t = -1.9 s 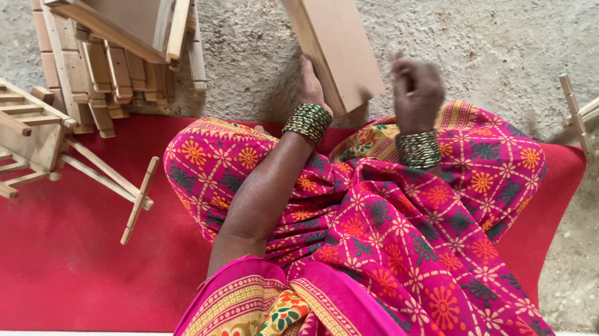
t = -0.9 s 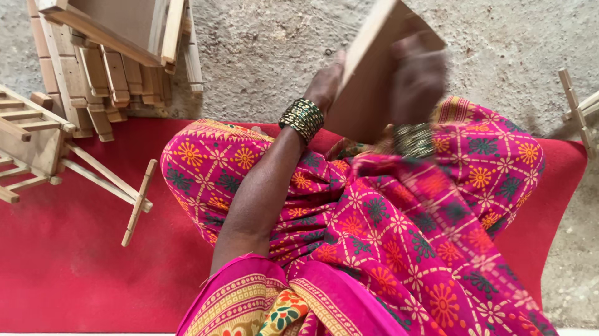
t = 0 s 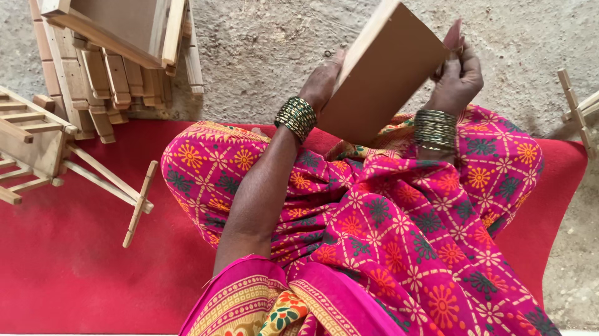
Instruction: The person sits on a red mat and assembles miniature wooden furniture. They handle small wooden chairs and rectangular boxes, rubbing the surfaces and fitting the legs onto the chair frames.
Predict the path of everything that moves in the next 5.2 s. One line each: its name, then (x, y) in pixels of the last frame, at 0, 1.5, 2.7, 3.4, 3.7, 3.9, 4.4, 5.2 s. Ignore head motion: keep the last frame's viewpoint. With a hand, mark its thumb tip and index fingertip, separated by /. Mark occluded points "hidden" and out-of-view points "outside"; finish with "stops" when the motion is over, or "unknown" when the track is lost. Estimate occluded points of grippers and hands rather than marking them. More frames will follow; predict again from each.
shallow rectangular wooden box: (384, 75) (319, 45) (362, 55) (342, 66) (345, 46) (362, 71) (371, 72) (358, 64)
small reddish sandpaper piece: (453, 37) (364, 93) (396, 59) (382, 55) (346, 58) (375, 9) hidden hidden
left hand: (338, 49)/(351, 76) (275, 52)/(300, 47) (337, 64)/(349, 69) (364, 96)/(323, 39) (356, 95)/(333, 63) (348, 99)/(331, 50) (343, 101)/(335, 50) (338, 87)/(318, 47)
right hand: (451, 51)/(458, 37) (377, 93)/(369, 85) (386, 88)/(384, 62) (395, 68)/(394, 59) (356, 72)/(346, 66) (384, 21)/(380, 21) (408, 16)/(395, 12) (380, 48)/(373, 41)

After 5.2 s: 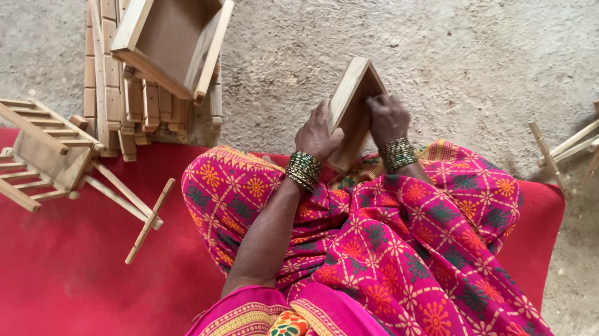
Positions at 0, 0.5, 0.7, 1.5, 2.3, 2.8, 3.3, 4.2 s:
shallow rectangular wooden box: (356, 112) (355, 105) (358, 104) (366, 106) (321, 97) (330, 96) (375, 103) (356, 94)
small reddish sandpaper piece: hidden hidden hidden (406, 82) (338, 133) (359, 125) hidden hidden
left hand: (338, 130)/(323, 97) (346, 126)/(333, 90) (346, 122)/(336, 86) (347, 119)/(334, 85) (310, 102)/(289, 88) (321, 103)/(302, 83) (361, 119)/(353, 91) (344, 111)/(327, 83)
right hand: (374, 101)/(369, 95) (353, 117)/(354, 109) (389, 99)/(389, 93) (405, 86)/(407, 80) (345, 142)/(339, 130) (364, 126)/(362, 124) (366, 120)/(366, 116) (338, 149)/(337, 140)

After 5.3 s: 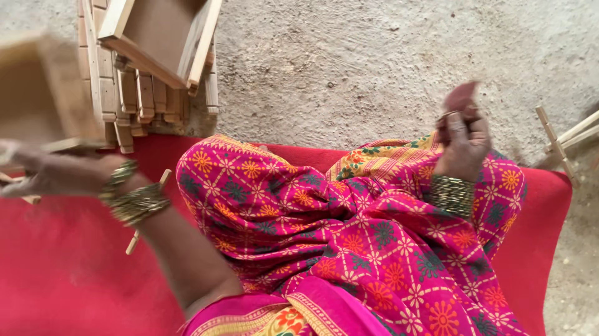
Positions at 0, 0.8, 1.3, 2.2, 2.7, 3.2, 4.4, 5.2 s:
shallow rectangular wooden box: (39, 95) (78, 155) stops
small reddish sandpaper piece: (460, 96) (539, 132) (525, 133) (517, 99) hidden hidden hidden (352, 82)
miniature wooden cart with yoke: hidden hidden hidden hidden hidden (534, 78) (361, 70) (376, 59)
miniature wooden cart with yoke: (577, 134) (577, 134) (598, 130) (588, 115) (574, 119) stops
left hand: (16, 153)/outside (146, 151)/(98, 158) (235, 123)/(230, 110) (241, 123)/(238, 113) (244, 122)/(240, 114) (337, 119)/(339, 113) (312, 124)/(322, 121) (311, 118)/(335, 121)
right hand: (454, 115)/(461, 111) (538, 142)/(540, 142) (525, 142)/(533, 136) (525, 108)/(530, 109) unknown

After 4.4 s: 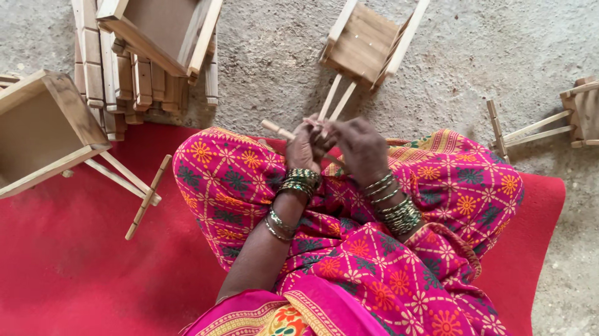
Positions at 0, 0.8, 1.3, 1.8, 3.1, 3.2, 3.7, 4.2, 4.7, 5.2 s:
small reddish sandpaper piece: hidden (350, 74) (338, 102) hidden hidden hidden hidden hidden hidden (325, 93)
miniature wooden cart with yoke: (360, 61) (376, 50) (375, 53) (374, 52) (368, 53) (367, 53) (369, 53) (368, 54) (370, 51) (370, 41)
left hand: (307, 116)/(317, 114) (307, 110)/(331, 115) (297, 108)/(329, 112) (280, 112)/(316, 101) (282, 110)/(302, 110) (284, 110)/(303, 111) (288, 108)/(305, 108) (301, 105)/(305, 111) (302, 107)/(299, 106) (299, 88)/(300, 101)
right hand: (336, 134)/(334, 123) (350, 74)/(357, 77) (351, 102)/(342, 96) (307, 125)/(297, 116) (353, 141)/(350, 145) (345, 153)/(340, 155) (354, 153)/(350, 157) (338, 156)/(333, 155) (349, 144)/(341, 145) (333, 99)/(324, 106)

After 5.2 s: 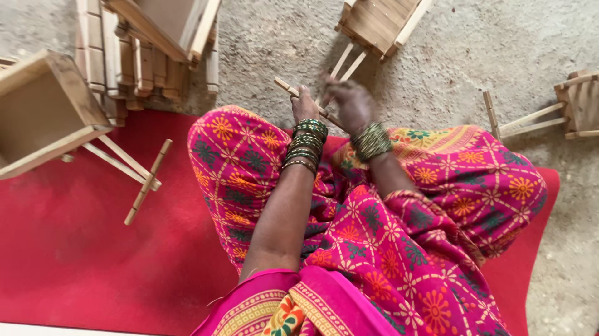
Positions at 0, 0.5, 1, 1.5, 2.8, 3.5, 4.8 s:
small reddish sandpaper piece: (327, 84) (343, 83) (360, 81) (359, 57) (349, 62) (344, 76) hidden
miniature wooden cart with yoke: (373, 33) (374, 30) (378, 31) (378, 27) (372, 33) (376, 40) (383, 53)
left hand: (300, 79)/(300, 93) (300, 73)/(297, 84) (308, 86)/(306, 96) (313, 97)/(316, 96) (309, 94)/(313, 96) (300, 91)/(312, 94) (295, 61)/(305, 67)
right hand: (334, 90)/(325, 97) (330, 80)/(324, 78) (366, 80)/(362, 69) (366, 55)/(373, 54) (355, 61)/(357, 62) (353, 78)/(345, 70) (372, 74)/(376, 83)

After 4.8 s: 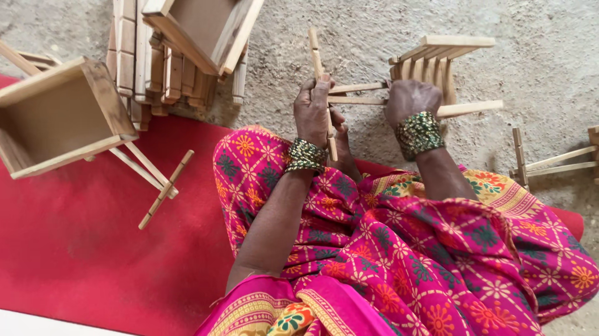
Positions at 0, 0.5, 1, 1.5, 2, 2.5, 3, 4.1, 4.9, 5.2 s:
small reddish sandpaper piece: hidden hidden (449, 72) (413, 98) hidden hidden hidden hidden (403, 104) (368, 118)
miniature wooden cart with yoke: (419, 78) (419, 79) (418, 89) (401, 114) (392, 112) (394, 113) (391, 105) (389, 86) (388, 91) (390, 90)
left hand: (324, 78)/(332, 84) (325, 76)/(334, 81) (348, 99)/(348, 72) (325, 74)/(337, 73) (350, 85)/(352, 83) (362, 96)/(361, 86) (357, 89)/(360, 82) (367, 93)/(364, 70) (362, 99)/(359, 80) (364, 98)/(361, 73)
right hand: (399, 94)/(403, 104) (396, 84)/(398, 95) (451, 79)/(452, 87) (418, 107)/(416, 102) (408, 107)/(411, 111) (418, 114)/(416, 115) (416, 110)/(419, 101) (405, 93)/(402, 90) (409, 110)/(409, 102) (383, 116)/(375, 111)

